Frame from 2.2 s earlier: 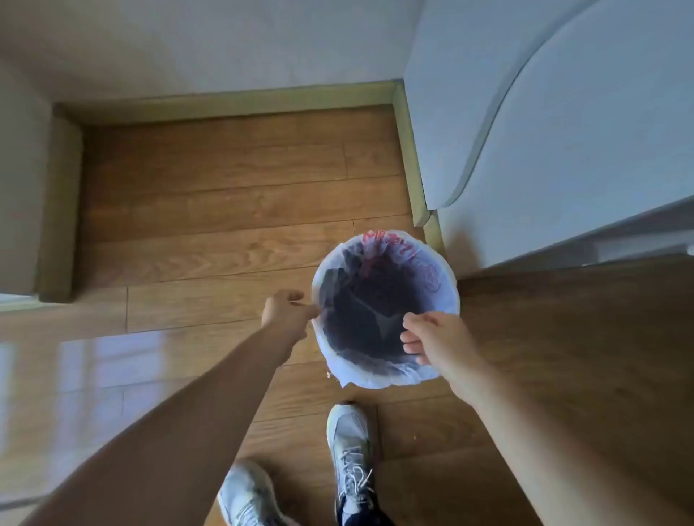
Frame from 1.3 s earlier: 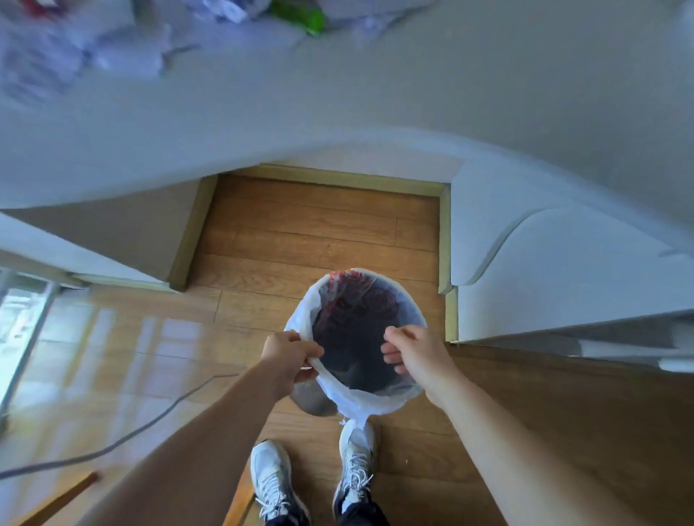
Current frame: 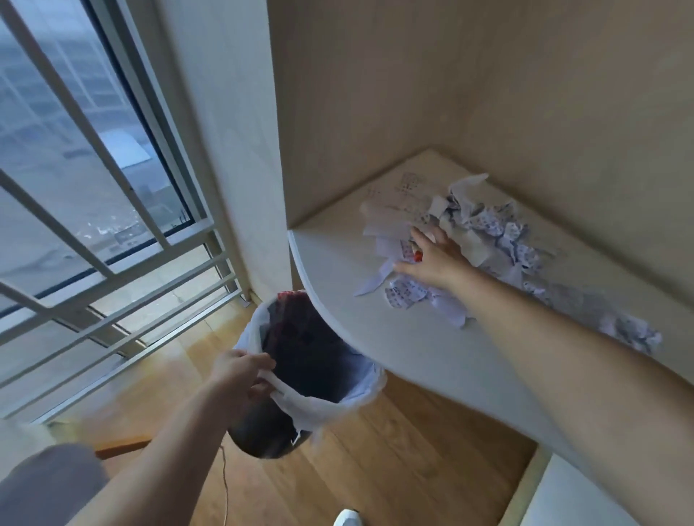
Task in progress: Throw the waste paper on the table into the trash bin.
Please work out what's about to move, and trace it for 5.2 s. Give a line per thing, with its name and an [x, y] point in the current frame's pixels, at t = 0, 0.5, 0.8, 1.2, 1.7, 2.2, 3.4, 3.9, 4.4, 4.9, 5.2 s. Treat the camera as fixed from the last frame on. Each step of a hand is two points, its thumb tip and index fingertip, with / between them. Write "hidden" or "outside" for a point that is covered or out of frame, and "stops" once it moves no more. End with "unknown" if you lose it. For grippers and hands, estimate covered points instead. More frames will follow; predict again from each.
black trash bin with white liner: [304, 374] [302, 354] [295, 354] [303, 349] [296, 338] [291, 331] [294, 321] [276, 321] [279, 317] [280, 317] [283, 325]
pile of torn white paper scraps: [412, 266] [392, 273] [335, 305] [330, 321] [303, 337] [303, 337] [303, 337] [303, 337] hidden hidden hidden
crumpled printed paper with pointed flap: [472, 209] [472, 209] [472, 209] [472, 209] [472, 209] [472, 209] [394, 215] [355, 267] [307, 279] [290, 314] hidden
flat printed paper scrap: [412, 185] [412, 185] [412, 185] [412, 185] [412, 185] [412, 185] [412, 185] [412, 185] [412, 185] [328, 221] [295, 317]
left hand: [275, 369]/[263, 368] [277, 348]/[271, 350] [263, 344]/[257, 344] [270, 343]/[266, 344] [272, 329]/[267, 332] [270, 324]/[265, 328] [272, 319]/[269, 321] [265, 312]/[260, 316] [266, 312]/[261, 315] [260, 315]/[257, 318] [260, 324]/[257, 325]
right hand: [392, 264]/[414, 227] [368, 291]/[364, 263] [341, 336]/[322, 327] [336, 307]/[326, 275] [321, 294]/[310, 279] [342, 239]/[343, 221] [376, 231]/[377, 211] [369, 274]/[354, 260] [308, 270]/[287, 247] [317, 236]/[321, 223] [309, 302]/[296, 275]

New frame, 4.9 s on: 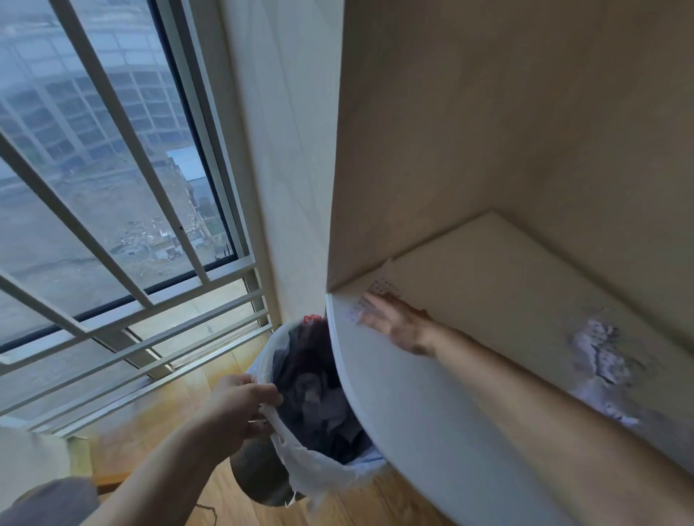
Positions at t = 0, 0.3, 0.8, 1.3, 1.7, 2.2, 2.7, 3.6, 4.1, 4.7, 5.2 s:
black trash bin with white liner: [304, 418] [300, 421] [342, 470] [345, 489] [326, 491] [350, 500] [366, 506] outside outside [370, 524] [344, 506]
flat printed paper scrap: [374, 295] [321, 423] hidden hidden hidden hidden hidden hidden hidden hidden hidden
crumpled white paper wad: [607, 403] [607, 403] [601, 440] [440, 445] [364, 507] outside outside hidden hidden hidden hidden
green wrapper: [670, 519] [670, 519] [585, 505] [510, 493] outside outside outside outside hidden hidden hidden
large crumpled printed paper: outside outside outside outside outside outside [690, 488] [465, 489] outside [349, 274] [349, 274]
left hand: [283, 402]/[280, 401] [281, 413]/[278, 410] [321, 466]/[317, 458] [325, 484]/[320, 477] [324, 490]/[319, 485] [333, 514]/[327, 506] [356, 510]/[353, 496] outside outside/[365, 525] outside/[350, 521] [308, 524]/[311, 515]
right hand: [359, 313]/[366, 292] [341, 409]/[330, 364] [568, 423]/[588, 427] [400, 445]/[422, 395] [350, 495]/[366, 430] [685, 499]/outside [682, 521]/outside outside/[471, 475] outside/[453, 497] outside/[484, 508] outside/[552, 499]

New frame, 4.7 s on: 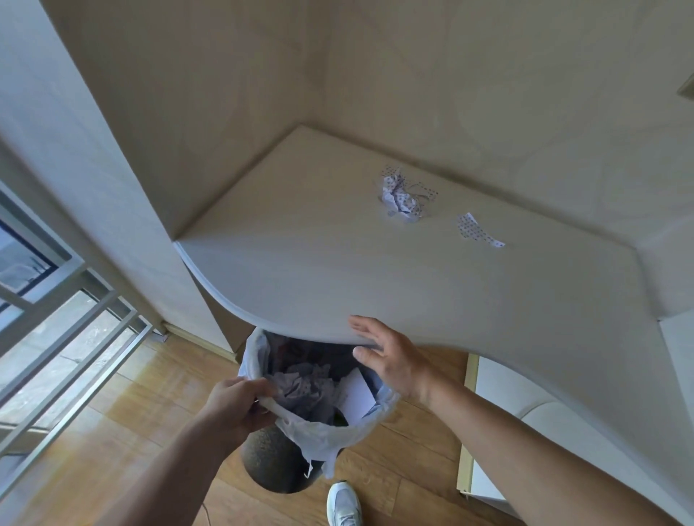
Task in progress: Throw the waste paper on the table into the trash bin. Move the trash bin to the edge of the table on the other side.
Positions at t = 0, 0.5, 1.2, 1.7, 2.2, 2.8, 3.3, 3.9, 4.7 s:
black trash bin with white liner: [309, 408] [285, 411] [136, 396] [165, 236] [236, 211] [212, 212] stops
small crumpled printed paper: [401, 197] [401, 197] [401, 197] [401, 197] [401, 197] [401, 197] [401, 197] [403, 210] [356, 299]
torn printed paper strip: [478, 231] [478, 231] [478, 231] [478, 231] [478, 231] [478, 231] [478, 231] [462, 207] [411, 271]
small printed paper scrap: hidden hidden hidden hidden hidden hidden hidden [395, 169] [353, 242]
left hand: [276, 395]/[272, 392] [238, 413]/[238, 407] outside outside [154, 171]/[143, 159] outside [496, 110]/[482, 92] [430, 194]/[424, 183] [393, 273]/[381, 260]
right hand: [353, 351]/[347, 318] [385, 302]/[380, 287] [131, 311]/[139, 290] [201, 126]/[191, 109] [330, 108]/[328, 107] [414, 130]/[410, 138] [504, 216]/[500, 219] [456, 226]/[452, 210] [404, 292]/[391, 275]

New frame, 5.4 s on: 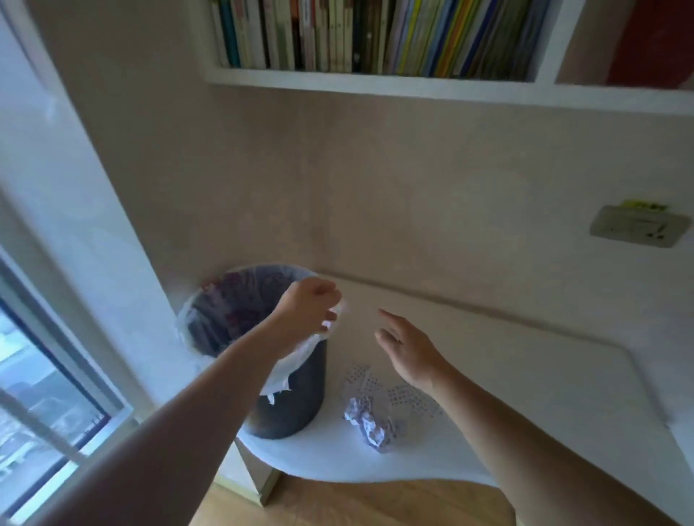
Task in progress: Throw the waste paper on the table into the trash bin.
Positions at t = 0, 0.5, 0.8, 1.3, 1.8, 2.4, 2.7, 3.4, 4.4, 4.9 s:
black trash bin with white liner: [260, 349] [273, 342] [257, 363] outside outside outside outside outside outside outside
small crumpled printed paper: [369, 422] [369, 422] [369, 422] [369, 422] [369, 422] [364, 416] [356, 429] outside hidden hidden
small printed paper scrap: [358, 377] [358, 377] [358, 377] [358, 377] [358, 377] [358, 377] [358, 377] [358, 377] [358, 377] [292, 458]
left hand: [335, 294]/[340, 303] [188, 324]/[193, 339] [162, 380]/[157, 375] outside outside outside outside outside outside outside
right hand: [378, 333]/[378, 312] [322, 278]/[321, 288] [305, 303]/[303, 306] [199, 447]/[195, 445] [241, 470]/[240, 452] [369, 420]/[365, 373] [348, 429]/[338, 396] [312, 492]/[295, 459] [328, 409]/[320, 380] [301, 467]/[284, 436]

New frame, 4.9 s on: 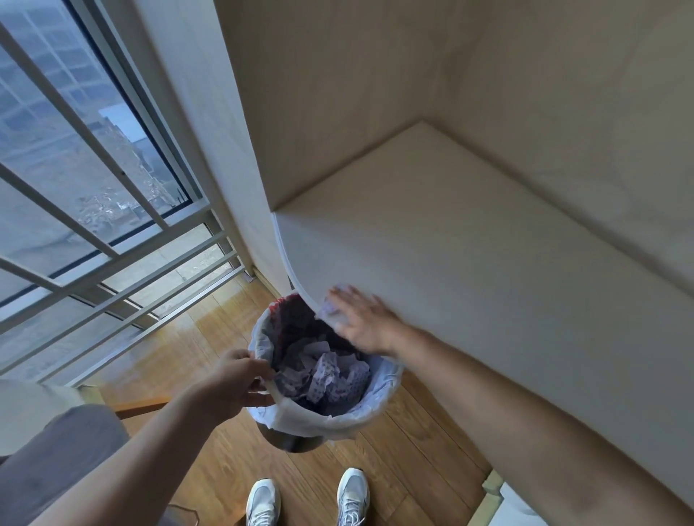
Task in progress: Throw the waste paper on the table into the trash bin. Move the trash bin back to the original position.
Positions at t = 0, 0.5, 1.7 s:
black trash bin with white liner: [321, 374] [292, 398] outside
left hand: [272, 379]/[275, 374] [233, 399]/[240, 392] [413, 500]/[419, 493]
right hand: [335, 323]/[329, 287] [357, 383]/[363, 364] outside

